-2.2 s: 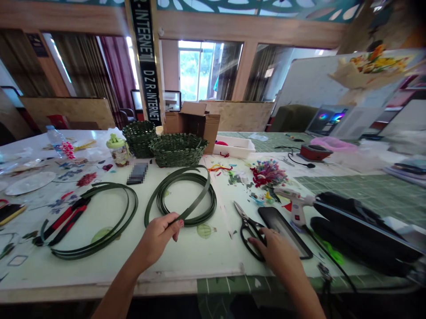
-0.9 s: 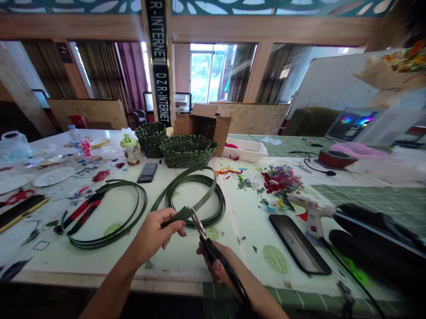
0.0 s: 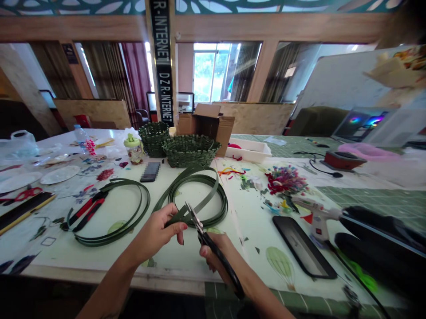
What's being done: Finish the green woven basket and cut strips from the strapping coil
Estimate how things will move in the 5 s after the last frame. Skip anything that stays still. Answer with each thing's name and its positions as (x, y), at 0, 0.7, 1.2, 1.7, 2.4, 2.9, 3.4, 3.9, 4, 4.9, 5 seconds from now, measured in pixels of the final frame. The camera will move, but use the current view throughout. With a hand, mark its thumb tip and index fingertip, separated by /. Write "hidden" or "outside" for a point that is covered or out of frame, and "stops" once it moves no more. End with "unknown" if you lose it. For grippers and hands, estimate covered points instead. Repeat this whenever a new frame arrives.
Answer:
black-handled scissors: (206, 240) (261, 231) (262, 235) stops
cut green strapping strip: (160, 200) (150, 207) (167, 201) (175, 228) (178, 237) (189, 228) (129, 192) (99, 185) (110, 190) (116, 194) (122, 193)
cut green strapping strip: hidden (147, 216) (162, 208) (161, 192) (112, 235) (117, 234) stops
left hand: (188, 222)/(180, 222) (185, 229)/(181, 249) (200, 236)/(206, 237) (148, 225)/(153, 223) (61, 211)/(61, 218) (118, 217)/(103, 202) (171, 226)/(176, 222) (160, 217)/(162, 212) (162, 218)/(164, 213) (166, 223)/(169, 219) (168, 223)/(172, 219)
right hand: (200, 246)/(207, 257) (255, 233)/(265, 244) (193, 256)/(193, 240) (202, 243)/(197, 243) (223, 262)/(219, 263) (233, 263)/(231, 267) (227, 211)/(217, 201) (216, 215)/(217, 212) (216, 214)/(217, 214) (231, 191)/(229, 193) (232, 194)/(228, 194)

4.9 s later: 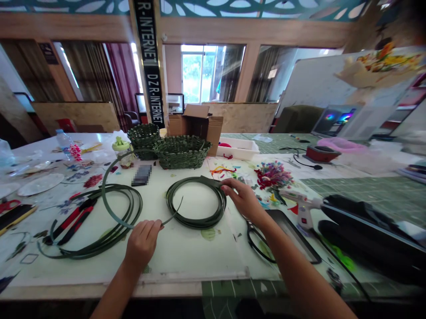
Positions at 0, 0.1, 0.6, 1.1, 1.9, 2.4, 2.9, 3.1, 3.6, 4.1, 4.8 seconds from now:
green strapping coil: (196, 202) (194, 203) (191, 209) (191, 208) (190, 208) (189, 209) (186, 209) (186, 208) (207, 196) (205, 196) (202, 200)
cut green strapping strip: (105, 200) (111, 199) (192, 188) (207, 202) (206, 203) (206, 204) (208, 210) (211, 213) (207, 210) (211, 217) (136, 201)
left hand: (160, 226)/(163, 221) (161, 226)/(166, 221) (201, 215)/(208, 210) (201, 224)/(206, 223) (206, 229)/(211, 223) (206, 229)/(210, 221) (180, 214)/(183, 215) (191, 219)/(195, 224) (170, 219)/(173, 221) (163, 233)/(164, 235) (138, 223)/(140, 229)
right hand: (222, 189)/(220, 191) (223, 192)/(220, 192) (212, 215)/(210, 216) (200, 222)/(196, 222) (201, 225)/(197, 223) (200, 227)/(197, 228) (209, 229)/(205, 225) (202, 236)/(195, 231) (174, 236)/(164, 230) (179, 244)/(177, 230) (193, 254)/(199, 258)

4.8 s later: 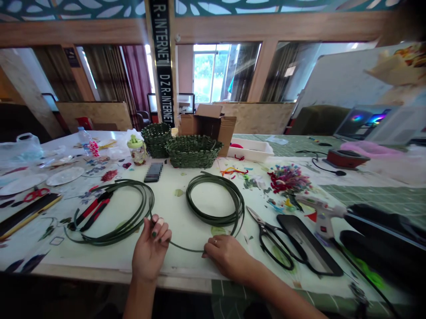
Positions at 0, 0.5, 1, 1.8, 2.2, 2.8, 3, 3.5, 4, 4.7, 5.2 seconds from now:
black-handled scissors: (266, 233) (266, 233) (266, 233) (266, 233) (266, 233) (266, 233) (266, 233) (266, 233) (266, 233) (265, 232) (264, 249)
green strapping coil: (214, 199) (214, 202) (208, 202) (210, 203) (210, 203) (211, 205) (212, 205) (212, 205) (209, 202) (206, 198) (206, 197)
cut green strapping strip: (151, 197) (131, 190) (146, 207) (131, 199) (132, 206) (170, 217) (166, 214) (166, 215) (169, 202) stops
left hand: (152, 218)/(154, 223) (129, 200)/(129, 204) unknown
right hand: (204, 252)/(209, 257) (213, 241)/(217, 243) (187, 254)/(191, 253) (216, 240)/(222, 241) (214, 266)/(220, 265) (211, 254)/(207, 253) (215, 248)/(220, 252) (210, 239)/(211, 240) (219, 231)/(215, 218) (274, 246)/(282, 246) (259, 263)/(253, 254)

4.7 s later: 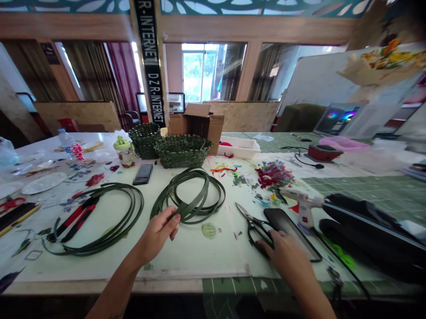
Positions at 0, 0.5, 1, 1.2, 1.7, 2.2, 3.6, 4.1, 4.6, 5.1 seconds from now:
black-handled scissors: (254, 226) (250, 244) (209, 241) (205, 237) (204, 236) (210, 244) (260, 227) stops
green strapping coil: (194, 197) (195, 196) (195, 198) (195, 197) (195, 197) (195, 199) (200, 195) (205, 188) stops
cut green strapping strip: (157, 202) (156, 202) (155, 204) (155, 204) (155, 205) (155, 207) hidden hidden hidden (165, 227)
right hand: (262, 239)/(269, 239) (246, 257)/(242, 248) (207, 244)/(206, 255) (202, 240)/(202, 251) (196, 237)/(205, 250) (196, 244)/(211, 255) (198, 220)/(198, 211) (200, 203)/(204, 205) (195, 208)/(194, 200) (169, 200)/(167, 206)

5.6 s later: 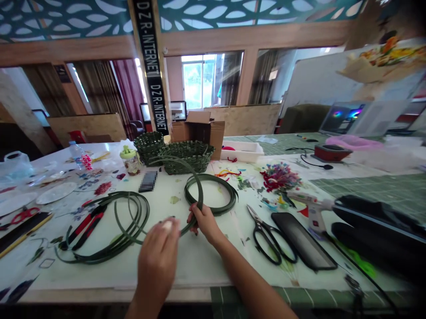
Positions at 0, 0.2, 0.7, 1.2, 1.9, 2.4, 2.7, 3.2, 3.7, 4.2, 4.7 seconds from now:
green strapping coil: (210, 193) (210, 193) (210, 193) (210, 193) (210, 193) (210, 193) (211, 194) (205, 201) (203, 200) (205, 198) (207, 201)
cut green strapping strip: (198, 204) (195, 223) (186, 234) (179, 257) (214, 204) (188, 204) (184, 206) (181, 202) (170, 194) (173, 188) (180, 188)
cut green strapping strip: (136, 241) (134, 246) (172, 216) (115, 218) (126, 232) stops
left hand: (171, 233)/(173, 216) (186, 226)/(186, 218) (168, 225)/(169, 224) (117, 219)/(117, 224) (199, 227)/(196, 210) (182, 206)/(184, 204) (183, 205)/(183, 204) (181, 205)/(182, 201) (170, 199)/(171, 194) (170, 200)/(175, 196) (177, 203)/(180, 201)
right hand: (192, 203)/(192, 209) (191, 206)/(189, 212) (189, 208)/(182, 207) (198, 200)/(193, 209) (207, 196)/(200, 205) (232, 187)/(234, 185) (237, 196)/(235, 195) (203, 235)/(200, 230) (213, 226)/(208, 213) (213, 200)/(213, 199) (226, 198)/(225, 195)

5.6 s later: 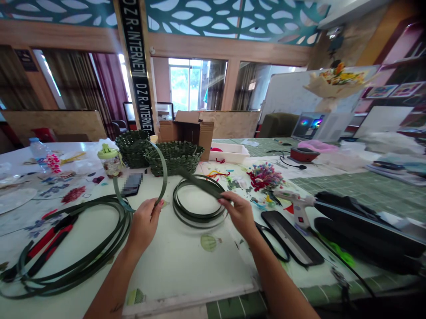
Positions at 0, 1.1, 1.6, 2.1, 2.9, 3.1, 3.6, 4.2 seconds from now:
green strapping coil: (200, 201) (196, 207) (191, 214) (191, 210) (195, 208) (195, 211) (200, 211) (199, 202)
cut green strapping strip: (164, 186) (139, 189) (131, 191) (133, 193) (149, 192) (150, 190) (138, 184) (166, 182)
left hand: (161, 204)/(163, 203) (154, 196)/(156, 193) (148, 199)/(153, 192) (154, 198)/(154, 194) (169, 205)/(165, 201) (165, 200)/(163, 195) (148, 200)/(155, 195) (181, 217)/(188, 206)
right hand: (219, 200)/(217, 199) (228, 207)/(225, 205) (209, 240)/(203, 238) (212, 231)/(205, 235) (200, 218)/(198, 229) (272, 184)/(266, 182) (253, 137)/(246, 137) (187, 214)/(180, 212)

